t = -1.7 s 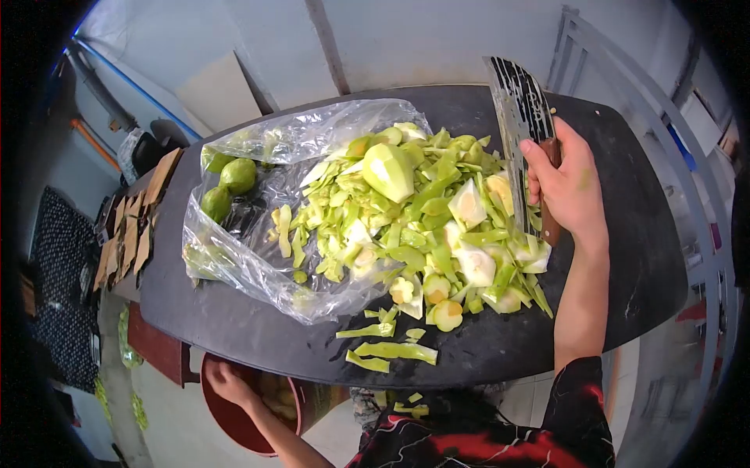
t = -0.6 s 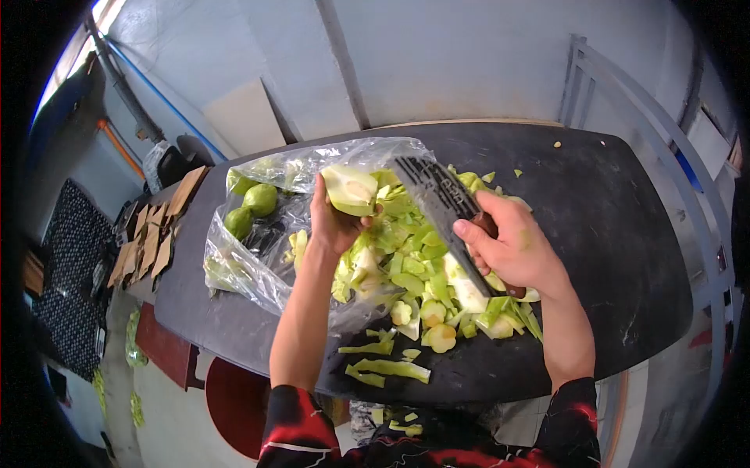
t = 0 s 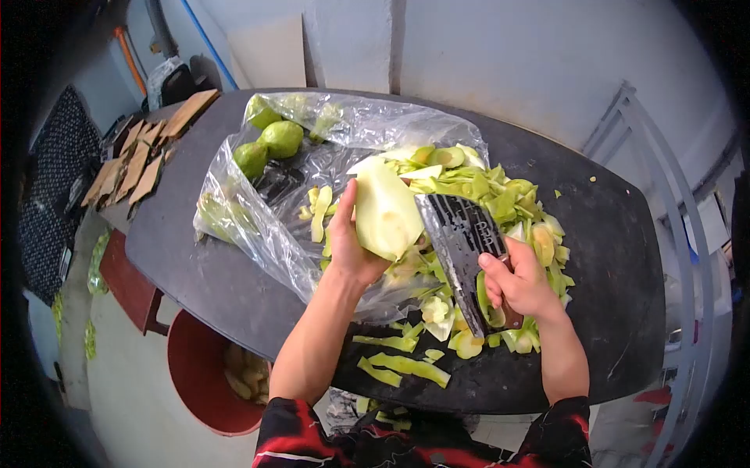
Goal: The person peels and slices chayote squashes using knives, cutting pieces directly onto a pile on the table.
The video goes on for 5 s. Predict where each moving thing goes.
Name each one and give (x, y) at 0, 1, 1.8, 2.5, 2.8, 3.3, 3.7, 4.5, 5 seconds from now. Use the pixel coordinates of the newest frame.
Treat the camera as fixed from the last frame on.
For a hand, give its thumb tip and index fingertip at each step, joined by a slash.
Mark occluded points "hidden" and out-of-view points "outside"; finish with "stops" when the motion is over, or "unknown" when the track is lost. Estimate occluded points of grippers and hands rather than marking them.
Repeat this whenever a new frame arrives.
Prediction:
cleaver with patterned blade and wooden handle: (464, 248) (463, 245) (460, 245) (456, 247) (457, 236) (386, 280) (387, 275) (386, 264) (387, 259)
peeled chayote half: (386, 212) (406, 229) (413, 237) (412, 240) (374, 215) (341, 219) (356, 222) (387, 230) (401, 232)
left hand: (344, 180)/(398, 178) (371, 200)/(411, 199) (387, 202)/(425, 206) (380, 203)/(416, 203) (322, 203)/(364, 175) (280, 231)/(323, 181) (298, 224)/(340, 190) (321, 224)/(365, 197) (336, 220)/(381, 194)
right hand: (481, 257)/(478, 261) (472, 258)/(474, 268) (467, 259)/(469, 267) (465, 256)/(467, 265) (474, 269)/(481, 271) (423, 316)/(422, 304) (422, 308)/(425, 300) (422, 301)/(425, 293) (426, 302)/(428, 294)

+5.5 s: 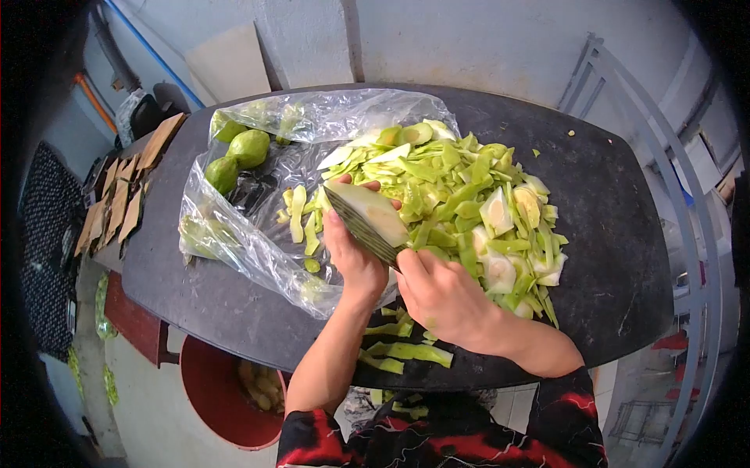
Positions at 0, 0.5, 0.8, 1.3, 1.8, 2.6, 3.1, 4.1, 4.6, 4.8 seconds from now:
cleaver with patterned blade and wooden handle: (368, 236) (415, 227) (415, 232) (420, 227) (419, 235) (417, 234) (417, 227) (446, 207) (477, 178) (492, 166)
peeled chayote half: (369, 214) (321, 212) (325, 216) (324, 217) (322, 217) (359, 223) (367, 221) (346, 209) (352, 216) (356, 220)
left hand: (325, 210)/(345, 178) (272, 195)/(327, 162) (271, 198)/(323, 166) (269, 200)/(325, 166) (268, 199)/(325, 166) (310, 195)/(365, 172) (319, 200)/(361, 183) (302, 193)/(343, 177) (310, 193)/(360, 171) (314, 192)/(369, 173)
right hand: (407, 282)/(406, 267) (435, 244)/(428, 242) (439, 244)/(436, 244) (441, 241)/(441, 240) (441, 246)/(444, 248) (424, 245)/(433, 248) (424, 238)/(432, 243) (452, 198)/(456, 204) (475, 187)/(483, 194) (492, 181)/(498, 188)

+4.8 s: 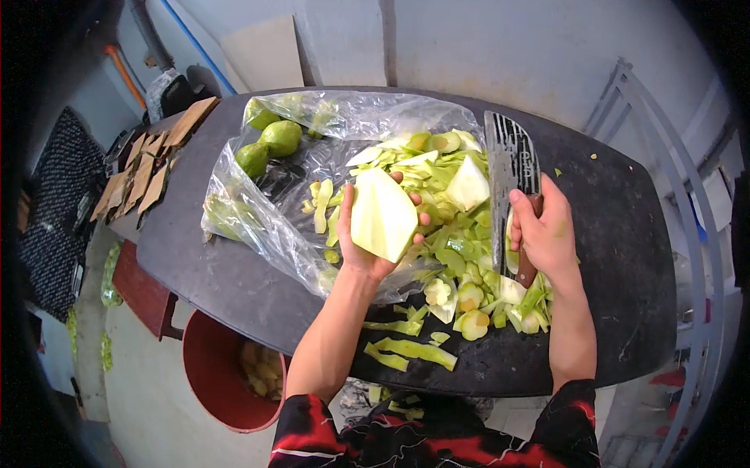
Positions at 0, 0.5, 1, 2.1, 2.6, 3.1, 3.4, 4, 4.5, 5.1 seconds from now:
cleaver with patterned blade and wooden handle: (514, 178) (603, 166) (599, 174) (587, 186) (582, 183) (486, 204) (444, 249) (460, 201) (480, 183) (426, 251)
peeled chayote half: (382, 215) (187, 316) hidden hidden hidden hidden hidden hidden hidden hidden
whole ridged green chayote: (230, 219) (230, 219) (230, 219) (243, 223) (258, 207) (362, 189) (417, 201) (403, 232) (364, 209) (394, 215)
left hand: (345, 184)/(399, 172) (164, 315)/(178, 291) (247, 357)/(246, 357) (241, 241)/(235, 202) (266, 227)/(257, 186) (339, 173)/(365, 158) (405, 193)/(416, 178) (418, 249)/(412, 202) (347, 220)/(380, 185) (418, 245)/(380, 186)
right hand: (513, 192)/(518, 199) (607, 191)/(603, 189) (604, 203)/(602, 195) (594, 213)/(608, 231) (588, 218)/(606, 233) (518, 247)/(531, 244) (479, 260)/(478, 254) (482, 219)/(482, 218) (497, 217)/(509, 214) (456, 264)/(454, 260)

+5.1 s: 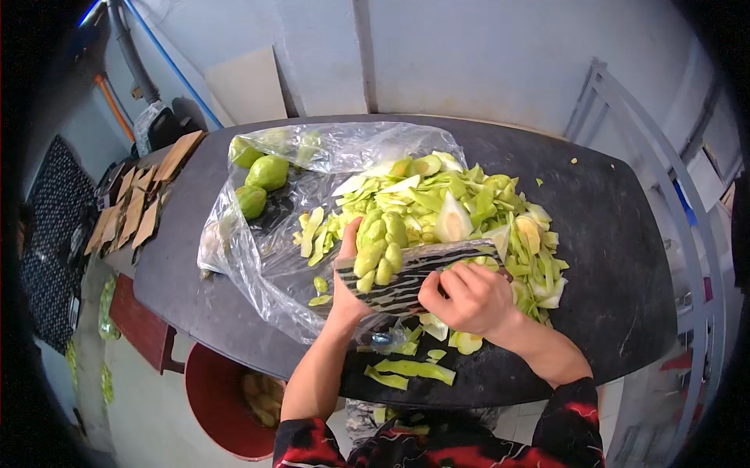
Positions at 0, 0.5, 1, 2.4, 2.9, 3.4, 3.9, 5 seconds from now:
cleaver with patterned blade and wooden handle: (412, 275) (448, 223) (452, 224) (420, 272) (443, 219) (439, 221) (416, 261) (445, 216)
whole ridged green chayote: (380, 243) (391, 248) (379, 241) (385, 251) (374, 252) (320, 219) (372, 232) (383, 246)
left hand: (406, 269)/(364, 216) (407, 274)/(376, 222) (399, 265)/(367, 221) (407, 293)/(384, 228) (379, 252)/(371, 227) (312, 240)/(318, 204) (389, 260)/(350, 212) (394, 269)/(373, 219)
right hand: (442, 284)/(439, 281) (470, 238)/(469, 234) (480, 246)/(481, 241) (460, 274)/(459, 270) (478, 241)/(481, 237) (474, 247)/(476, 240) (454, 269)/(450, 264) (480, 238)/(482, 235)

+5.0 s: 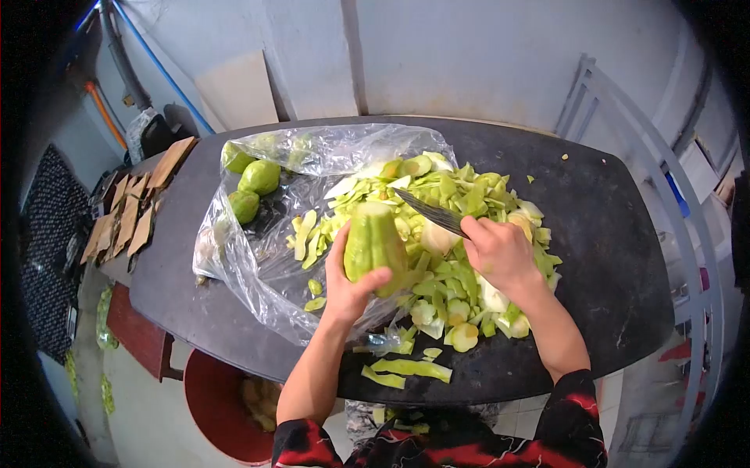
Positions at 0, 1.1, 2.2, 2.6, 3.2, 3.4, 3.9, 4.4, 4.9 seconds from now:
cleaver with patterned blade and wooden handle: (436, 215) (400, 279) (422, 239) (422, 227) (397, 282) (406, 263) (406, 269) stops
whole ridged green chayote: (375, 247) (370, 243) (372, 262) (375, 260) (366, 251) (361, 260) (368, 263) (355, 257) (358, 255)
left hand: (386, 269)/(365, 221) (340, 234)/(369, 227) (347, 239)/(377, 231) (350, 239)/(380, 233) (332, 240)/(370, 231) (332, 240)/(374, 230) (339, 244)/(378, 238) (311, 242)/(362, 228) (325, 241)/(366, 229)
right hand: (471, 236)/(473, 233) (433, 277)/(431, 275) (456, 251)/(453, 249) (455, 244)/(455, 242) (434, 283)/(430, 281) (441, 272)/(439, 268) (442, 273)/(445, 275) (440, 277)/(437, 275) (435, 280)/(432, 276)

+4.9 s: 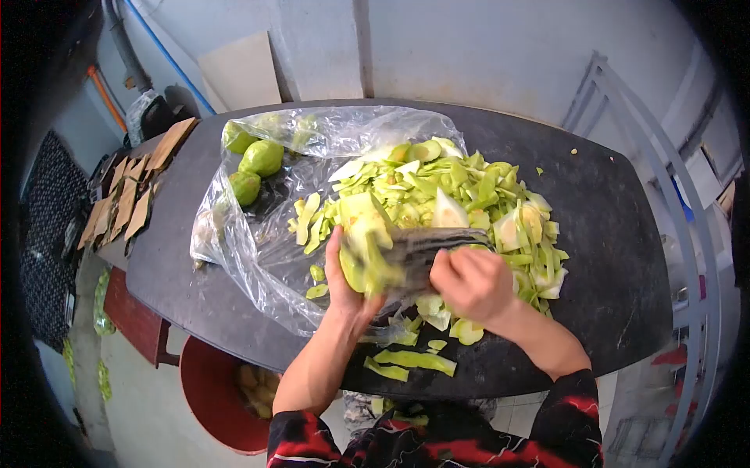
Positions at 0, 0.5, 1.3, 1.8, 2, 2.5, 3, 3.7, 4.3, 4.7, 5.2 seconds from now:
cleaver with patterned blade and wooden handle: (412, 257) (418, 241) (433, 265) (406, 286) (430, 265) (424, 292) (458, 242) (463, 229) (425, 273) (419, 289) (439, 259)
whole ridged green chayote: (366, 242) (368, 253) (390, 218) (391, 237) (388, 238) (399, 240) (406, 261) (384, 236) (385, 240) (391, 240) (395, 250)
left hand: (331, 226)/(374, 215) (332, 229)/(374, 214) (356, 190)/(396, 190) (363, 219)/(400, 212) (360, 223)/(391, 215) (366, 227)/(408, 220) (379, 243)/(409, 222) (347, 216)/(395, 203) (351, 225)/(396, 218) (359, 233)/(403, 218) (366, 245)/(407, 218)
right hand: (447, 271)/(445, 267) (457, 252)/(456, 251) (466, 281)/(464, 270) (443, 292)/(443, 288) (459, 278)/(462, 274) (461, 291)/(463, 290) (478, 267)/(481, 270) (490, 251)/(495, 254) (452, 280)/(456, 281) (455, 287)/(461, 290) (467, 278)/(473, 284)

